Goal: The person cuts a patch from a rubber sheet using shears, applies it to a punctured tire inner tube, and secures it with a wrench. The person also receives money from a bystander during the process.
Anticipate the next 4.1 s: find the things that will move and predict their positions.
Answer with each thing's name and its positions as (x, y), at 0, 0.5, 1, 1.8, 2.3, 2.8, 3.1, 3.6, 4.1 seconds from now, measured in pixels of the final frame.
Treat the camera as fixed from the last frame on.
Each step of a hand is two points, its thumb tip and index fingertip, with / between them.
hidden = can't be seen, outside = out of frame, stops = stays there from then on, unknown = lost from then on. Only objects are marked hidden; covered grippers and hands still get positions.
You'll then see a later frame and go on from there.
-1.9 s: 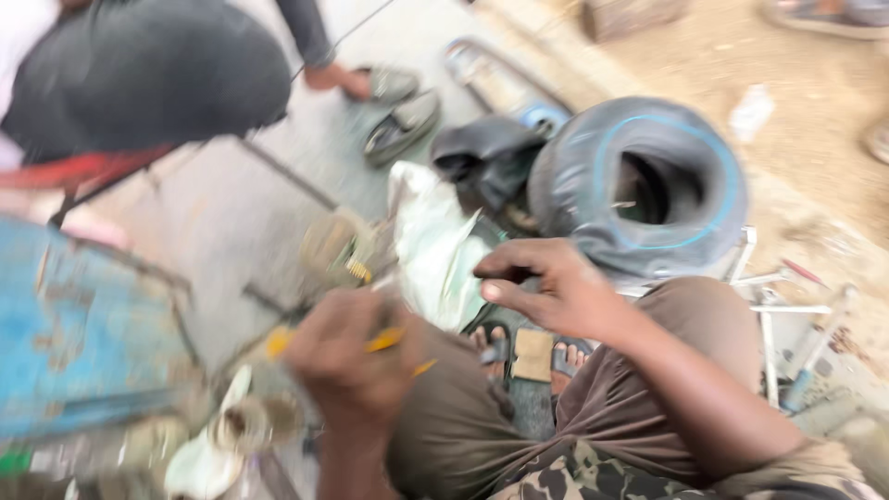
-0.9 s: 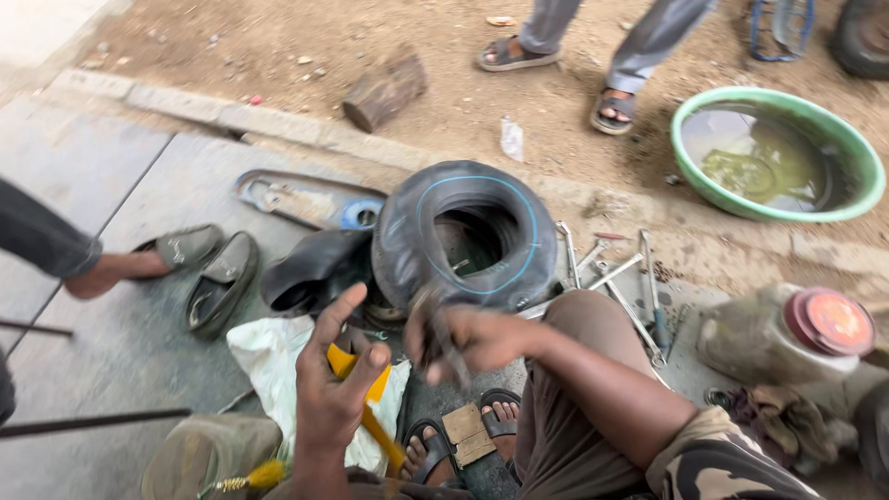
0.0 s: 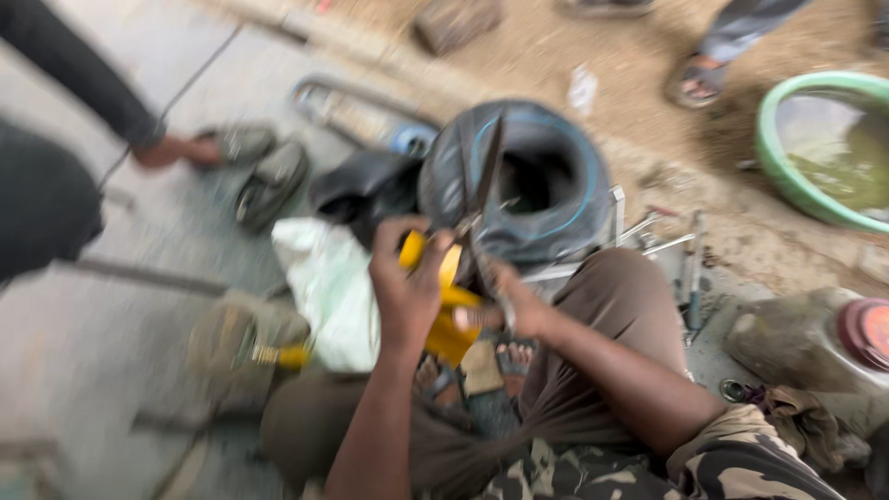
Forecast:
large metal shears: (472, 226) (562, 147) (492, 197) (575, 147) (484, 293) (473, 287) (571, 202) (568, 196) (462, 308)
black and yellow rubber patch sheet: (444, 294) (488, 238) (444, 232) (446, 209) (370, 200) (390, 191) (499, 213) (470, 216) (374, 210)
left hand: (441, 235)/(425, 230) (476, 262)/(455, 247) (460, 233)/(430, 203) (429, 233)/(424, 218) (386, 218)/(379, 205) (400, 225)/(390, 208) (484, 250)/(475, 229) (452, 234)/(436, 218) (386, 226)/(366, 204)
right hand: (469, 318)/(453, 272) (515, 227)/(526, 202) (491, 285)/(482, 232) (521, 203)/(537, 183) (495, 359)/(486, 334) (498, 357)/(481, 329) (551, 269)/(517, 251) (543, 253)/(536, 263) (489, 381)/(474, 343)

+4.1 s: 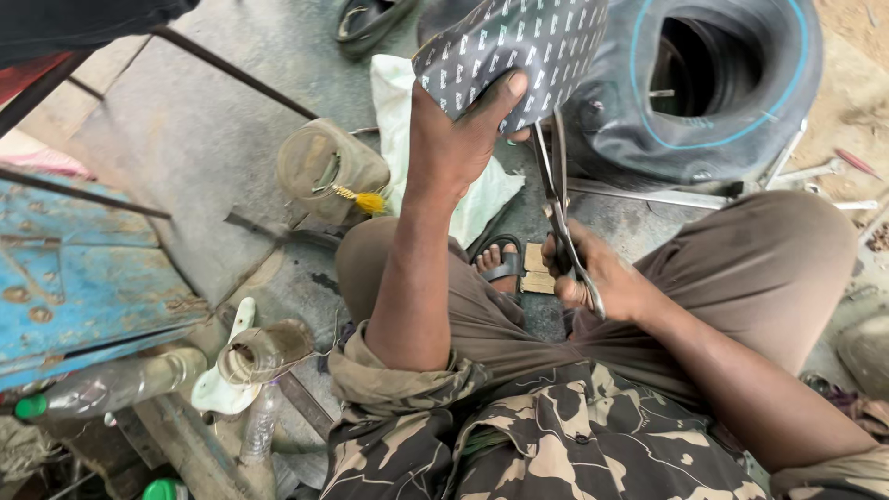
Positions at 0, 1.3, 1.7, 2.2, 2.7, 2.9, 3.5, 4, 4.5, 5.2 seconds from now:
large metal shears: (556, 211) (619, 178) (589, 148) (597, 137) (601, 153) (600, 151) (606, 143) (608, 139) (606, 142) (602, 145)
black and yellow rubber patch sheet: (514, 53) (654, 73) (584, 22) (607, 6) (622, 18) (621, 13) (623, 12) (634, 4) (630, 6) (617, 10)
left hand: (523, 77)/(504, 44) (610, 79)/(612, 71) (551, 44)/(553, 73) (574, 24)/(576, 66) (592, 28)/(592, 53) (592, 27)/(593, 54) (603, 25)/(602, 54) (604, 20)/(603, 48) (600, 17)/(600, 50) (592, 18)/(592, 52)
right hand: (559, 295)/(550, 253) (597, 260)/(583, 218) (663, 208)/(657, 178) outside outside outside outside outside outside outside

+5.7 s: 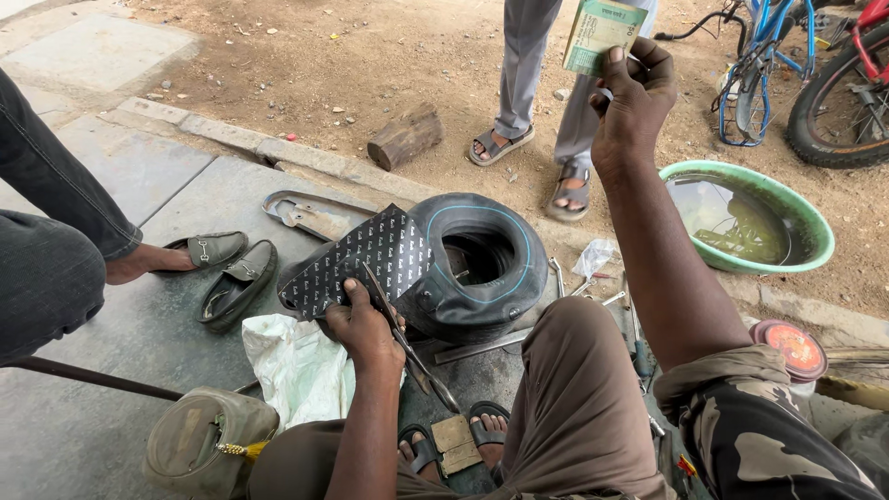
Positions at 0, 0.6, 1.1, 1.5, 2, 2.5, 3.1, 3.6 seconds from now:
large metal shears: (399, 335) (397, 338) (394, 336) (388, 339) (386, 356) (372, 313) (328, 306) (330, 370)
black and yellow rubber patch sheet: (361, 261) (351, 260) (349, 262) (345, 264) (331, 270) (334, 248) (254, 256) (198, 272)
green banknote: (604, 37) (607, 41) (596, 63) (475, 215) hidden hidden outside outside
left hand: (350, 275)/(366, 293) (342, 277)/(355, 291) (338, 279)/(348, 292) (332, 282)/(341, 295) (317, 289)/(324, 302) (312, 268)/(324, 277) (264, 268)/(291, 280) (251, 280)/(269, 282)
right hand: (616, 48)/(627, 46) (617, 44)/(616, 56) (611, 62)/(607, 69) (501, 208)/(497, 204) outside outside outside (201, 448)/(204, 424)

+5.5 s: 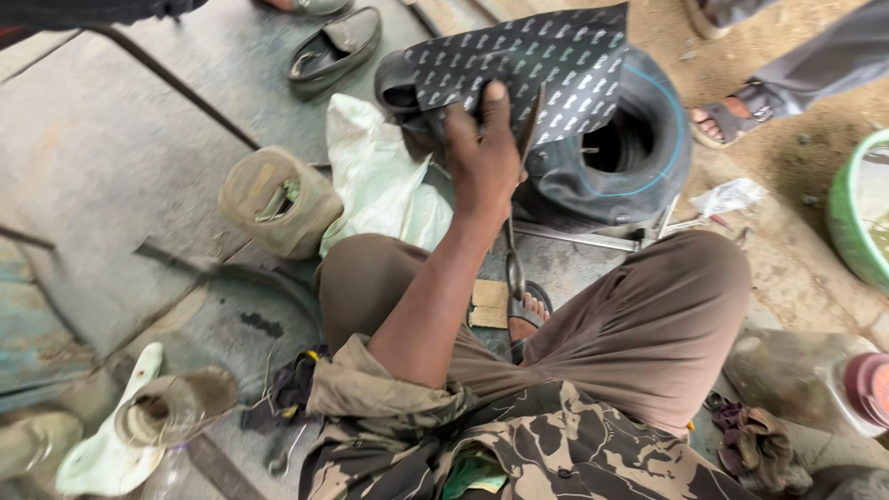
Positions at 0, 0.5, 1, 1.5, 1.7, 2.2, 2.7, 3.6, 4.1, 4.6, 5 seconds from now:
large metal shears: (514, 194) (500, 194) (497, 199) (533, 200) (536, 200) (530, 207) stops
black and yellow rubber patch sheet: (525, 72) (501, 87) (495, 94) (520, 98) (525, 104) (510, 99) (507, 103) (504, 109) (518, 117) (524, 126) (527, 130)
left hand: (497, 91)/(486, 98) (472, 93)/(470, 87) (468, 96)/(466, 91) (506, 124)/(497, 158) (522, 134)/(507, 112) (513, 130)/(497, 118) (513, 130)/(495, 118) (509, 131)/(495, 127) (521, 142)/(503, 133) (524, 135)/(508, 132) (528, 137)/(508, 128)
right hand: (843, 61)/outside (612, 240)/(609, 154) (504, 281)/(483, 226) (538, 259)/(526, 250) (558, 269)/(524, 251) (546, 278)/(521, 256) (529, 274)/(525, 257) (521, 273)/(527, 269) (523, 268)/(523, 263) (539, 281)/(526, 260) (529, 267)/(524, 266)

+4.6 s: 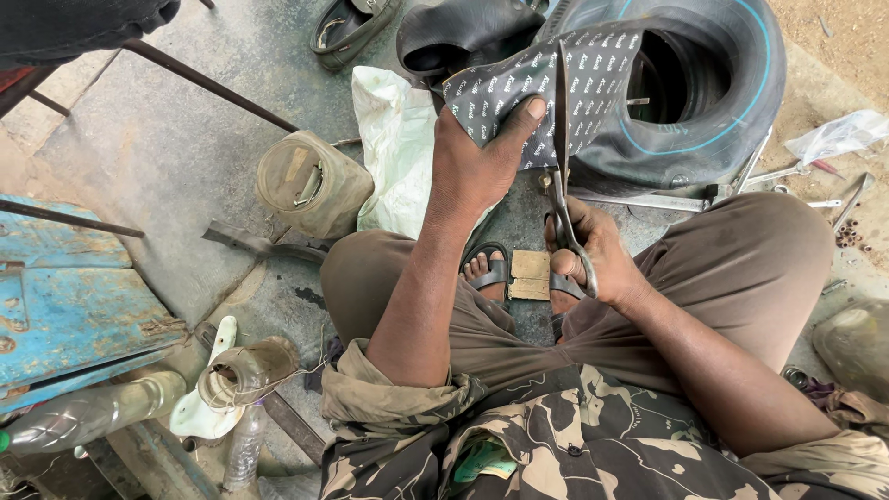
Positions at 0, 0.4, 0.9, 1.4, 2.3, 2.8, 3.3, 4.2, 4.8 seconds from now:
large metal shears: (558, 181) (556, 184) (560, 185) (568, 199) (542, 211) (550, 190) (549, 182) (569, 171) (582, 186)
black and yellow rubber patch sheet: (545, 94) (549, 98) (559, 102) (580, 117) (514, 52) (565, 85) (563, 98) (585, 103) (622, 126)
left hand: (542, 107)/(528, 102) (548, 108)/(529, 97) (556, 114)/(539, 102) (568, 131)/(560, 108) (489, 62)/(478, 32) (536, 87)/(526, 68) (535, 81)/(531, 62) (557, 97)/(547, 72) (596, 99)/(589, 101)
right hand: (561, 270)/(557, 240) (554, 253)/(555, 247) (548, 244)/(553, 244) (549, 241)/(550, 230) (570, 292)/(537, 259) (560, 265)/(549, 244) (562, 263)/(534, 241) (559, 251)/(558, 227) (556, 255)/(554, 231)

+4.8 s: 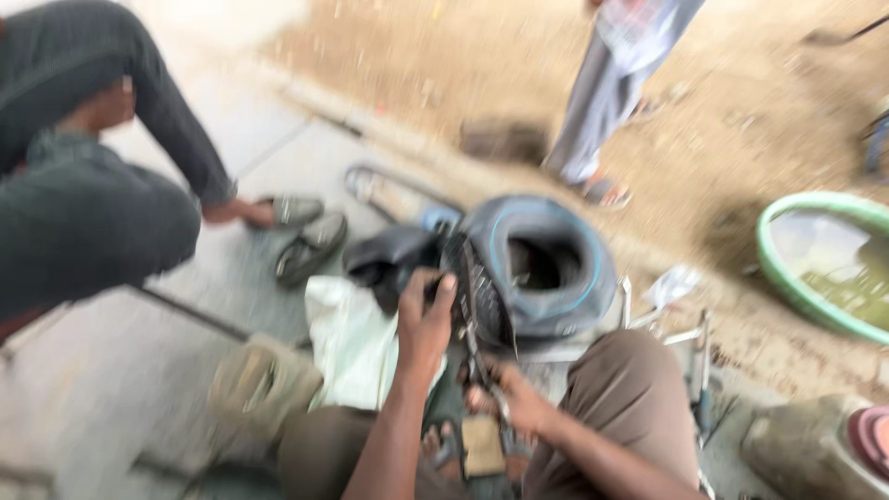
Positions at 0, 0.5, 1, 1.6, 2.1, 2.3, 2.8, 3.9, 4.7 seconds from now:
large metal shears: (469, 337) (444, 331) (446, 328) (450, 330) (450, 331) (450, 331) (448, 328) stops
black and yellow rubber patch sheet: (475, 289) (447, 274) (446, 262) (444, 263) (448, 259) (448, 259) (447, 257) (445, 261) (438, 261)
purple banknote: (632, 28) (632, 28) (632, 28) (724, 57) (719, 82) (722, 83) (727, 83) (765, 65) outside
left hand: (451, 276)/(449, 278) (412, 266)/(415, 273) (413, 260)/(415, 269) (413, 261)/(415, 272) (417, 258)/(417, 268) (417, 257)/(417, 268) (417, 254)/(417, 265) (412, 254)/(413, 262) (405, 261)/(408, 272)
right hand: (466, 398)/(462, 380) (493, 354)/(484, 338) (698, 113)/(674, 119) (701, 73)/(704, 68) (730, 85)/(717, 108) (741, 84)/(722, 113) (743, 86)/(717, 96) (772, 65)/(765, 65) (544, 411)/(536, 402)

